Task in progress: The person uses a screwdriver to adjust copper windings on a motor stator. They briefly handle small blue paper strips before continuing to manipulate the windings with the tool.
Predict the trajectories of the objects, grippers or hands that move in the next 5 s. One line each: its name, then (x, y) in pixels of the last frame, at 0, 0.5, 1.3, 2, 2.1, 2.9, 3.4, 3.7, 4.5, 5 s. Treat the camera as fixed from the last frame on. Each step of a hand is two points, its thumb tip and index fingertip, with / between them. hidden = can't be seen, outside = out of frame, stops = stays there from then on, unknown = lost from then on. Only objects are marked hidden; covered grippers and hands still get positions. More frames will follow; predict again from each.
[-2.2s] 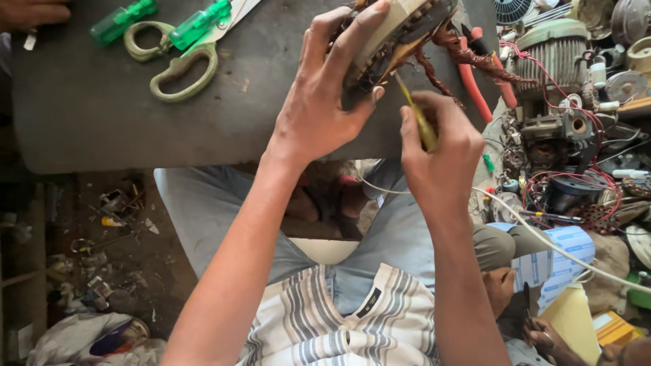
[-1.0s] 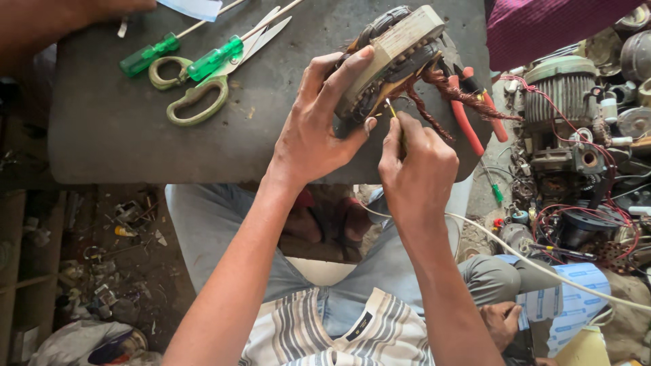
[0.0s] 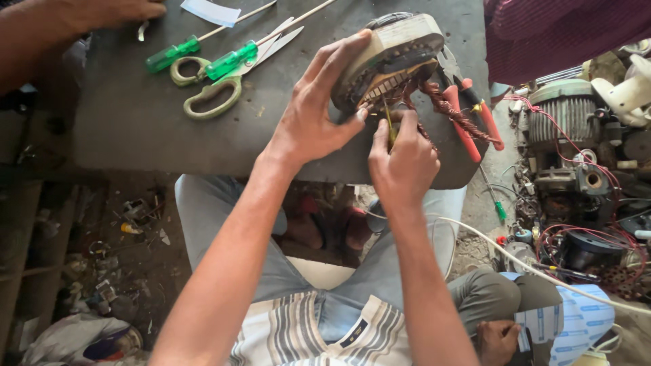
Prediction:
motor stator with copper windings: (389, 61) (393, 40) (367, 38) (349, 43) (347, 42) (376, 47) (390, 53) stops
small yellow screwdriver: (391, 126) (393, 113) (372, 125) (411, 105) (413, 103) (435, 128) (451, 142) (446, 149) (433, 169) (423, 155)
left hand: (361, 114)/(360, 41) (366, 95)/(364, 25) (342, 94)/(338, 20) (332, 95)/(320, 22) (330, 93)/(318, 20) (378, 122)/(377, 99) (413, 119)/(416, 103) (413, 121)/(416, 108) (413, 121)/(420, 118) (408, 125)/(404, 109)
right hand: (383, 123)/(393, 121) (388, 105)/(394, 101) (363, 119)/(373, 116) (394, 95)/(401, 101) (398, 89)/(405, 99) (415, 101)/(411, 104) (430, 119)/(422, 116) (434, 124)/(420, 121) (423, 139)/(428, 124) (413, 139)/(423, 133)

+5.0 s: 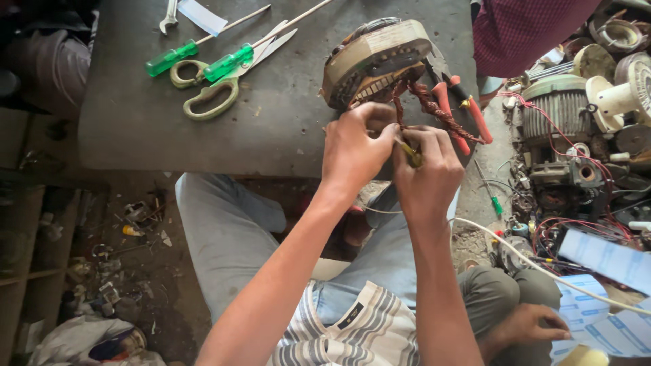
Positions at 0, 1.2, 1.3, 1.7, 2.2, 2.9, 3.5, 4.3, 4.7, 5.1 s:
motor stator with copper windings: (375, 63) (369, 60) (369, 60) (370, 57) (374, 57) (362, 67) (346, 50) (347, 53) (349, 54) (349, 69)
small yellow screwdriver: (409, 151) (422, 148) (420, 153) (414, 161) (406, 150) (422, 162) (362, 119) (360, 107) (363, 105) (359, 119)
left hand: (394, 125)/(391, 111) (389, 122)/(392, 118) (390, 122)/(393, 119) (391, 121)/(387, 115) (383, 125)/(387, 106) (344, 113)/(325, 45) (340, 99)/(307, 34) (342, 94)/(307, 33) (342, 96)/(308, 36) (342, 104)/(309, 47)
right hand: (399, 138)/(408, 132) (404, 129)/(394, 131) (404, 135)/(392, 133) (389, 150)/(410, 125) (403, 132)/(405, 115) (415, 139)/(409, 145) (355, 121)/(363, 102) (352, 98)/(356, 91) (353, 96)/(357, 91) (355, 119)/(359, 109)

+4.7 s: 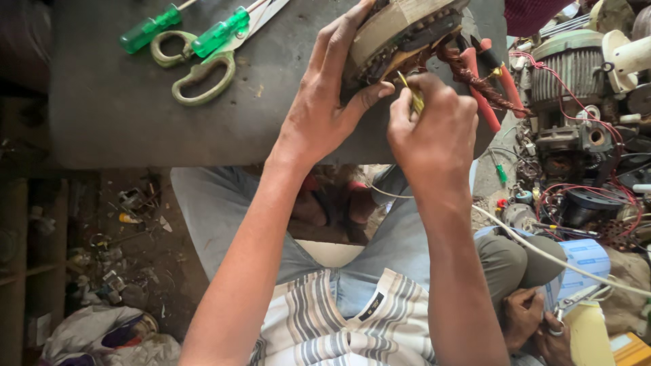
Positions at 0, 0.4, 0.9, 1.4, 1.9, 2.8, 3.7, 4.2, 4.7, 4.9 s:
motor stator with copper windings: (407, 36) (409, 57) (426, 51) (430, 31) (434, 27) (435, 39) (405, 29) (411, 40) (411, 36) (412, 34)
small yellow screwdriver: (414, 98) (407, 114) (429, 118) (439, 107) (432, 99) (472, 99) (584, 140) (405, 97) (463, 127) (426, 142)
left hand: (392, 88)/(354, 13) (393, 99)/(359, 29) (407, 107)/(377, 28) (412, 92)/(382, 7) (407, 89)/(382, 11) (411, 87)/(384, 16) (393, 87)/(358, 17) (390, 97)/(359, 27) (391, 94)/(360, 21) (392, 94)/(360, 20)
right hand: (403, 88)/(406, 80) (402, 115)/(406, 102) (425, 124)/(435, 101) (436, 102)/(443, 84) (419, 92)/(443, 63) (455, 86)/(449, 89) (561, 99)/(553, 105) (393, 84)/(399, 65) (447, 97)/(445, 94) (413, 106)/(429, 84)

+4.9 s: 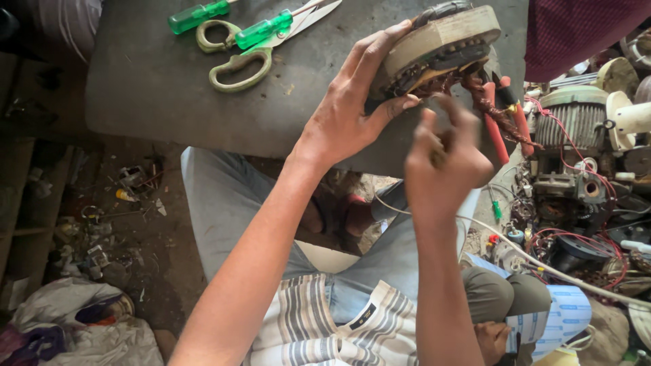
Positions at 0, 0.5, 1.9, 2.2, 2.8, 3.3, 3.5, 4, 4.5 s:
motor stator with copper windings: (441, 51) (442, 55) (449, 55) (458, 48) (456, 55) (452, 56) (450, 53) (483, 39) (518, 11)
small yellow screwdriver: (437, 153) (447, 137) (454, 152) (485, 157) (423, 133) (488, 153) (505, 162) (540, 206) (575, 178)
left hand: (414, 103)/(396, 30) (417, 106)/(400, 33) (421, 105)/(405, 29) (426, 101)/(411, 27) (426, 106)/(410, 34) (425, 104)/(411, 26) (423, 127)/(414, 83) (491, 124)/(503, 53) (520, 86)/(525, 70)
right hand: (431, 118)/(449, 99) (442, 119)/(446, 111) (458, 123)/(461, 122) (485, 125)/(485, 128) (427, 122)/(445, 87) (473, 130)/(485, 109) (489, 124)/(503, 110) (524, 164)/(531, 154) (549, 148)/(562, 135)

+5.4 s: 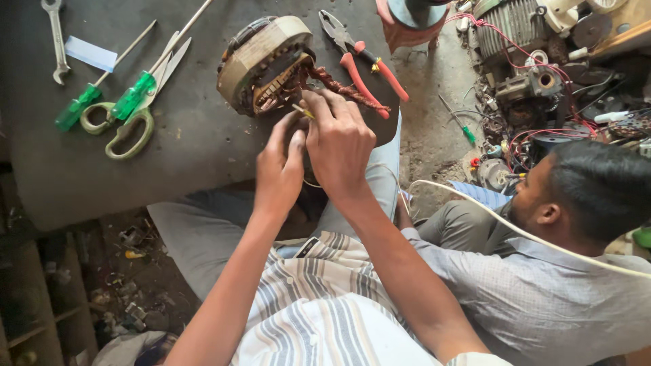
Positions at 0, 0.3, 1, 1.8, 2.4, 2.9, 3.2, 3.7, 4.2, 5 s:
motor stator with copper windings: (264, 65) (287, 91) (260, 61) (258, 61) (244, 64) (238, 63) (236, 62) (228, 64) (247, 62) (233, 64)
small yellow screwdriver: (307, 113) (338, 112) (333, 96) (338, 128) (317, 134) (295, 128) (292, 132) (298, 126) (328, 120) (316, 136)
left hand: (296, 132)/(296, 111) (304, 116)/(316, 105) (295, 102)/(308, 89) (292, 99)/(303, 91) (286, 105)/(296, 97) (284, 105)/(289, 106) (277, 105)/(269, 91) (246, 96)/(253, 80) (283, 104)/(299, 105) (285, 119)/(282, 108)
right hand: (313, 109)/(311, 93) (325, 102)/(327, 99) (304, 93)/(307, 88) (305, 119)/(305, 108) (286, 136)/(291, 113) (279, 127)/(282, 111) (275, 133)/(279, 99) (281, 121)/(279, 100) (298, 109)/(294, 98) (293, 135)/(296, 116)

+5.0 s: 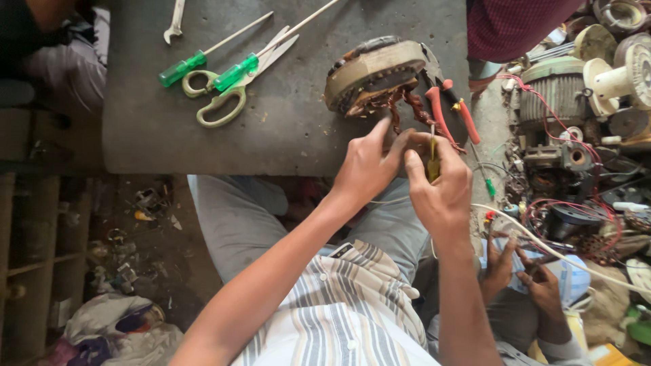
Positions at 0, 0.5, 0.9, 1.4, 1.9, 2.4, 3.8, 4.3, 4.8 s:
small yellow screwdriver: (433, 159) (394, 132) (403, 118) (387, 124) (387, 124) (389, 131) (429, 133) (438, 159) (438, 189)
small blue paper strips: hidden hidden hidden hidden hidden hidden (486, 272) (486, 272) (357, 189)
left hand: (402, 135)/(397, 125) (368, 102)/(389, 51) (376, 110)/(384, 48) (373, 115)/(343, 61) (370, 125)/(348, 67) (366, 126)/(345, 67) (372, 123)/(354, 67) (365, 123)/(341, 73) (337, 186)/(339, 175)
right hand: (413, 152)/(418, 136) (393, 134)/(391, 118) (415, 115)/(408, 101) (387, 106)/(387, 92) (385, 106)/(392, 93) (377, 116)/(385, 103) (405, 119)/(410, 114) (418, 129)/(425, 127) (411, 176)/(416, 163)

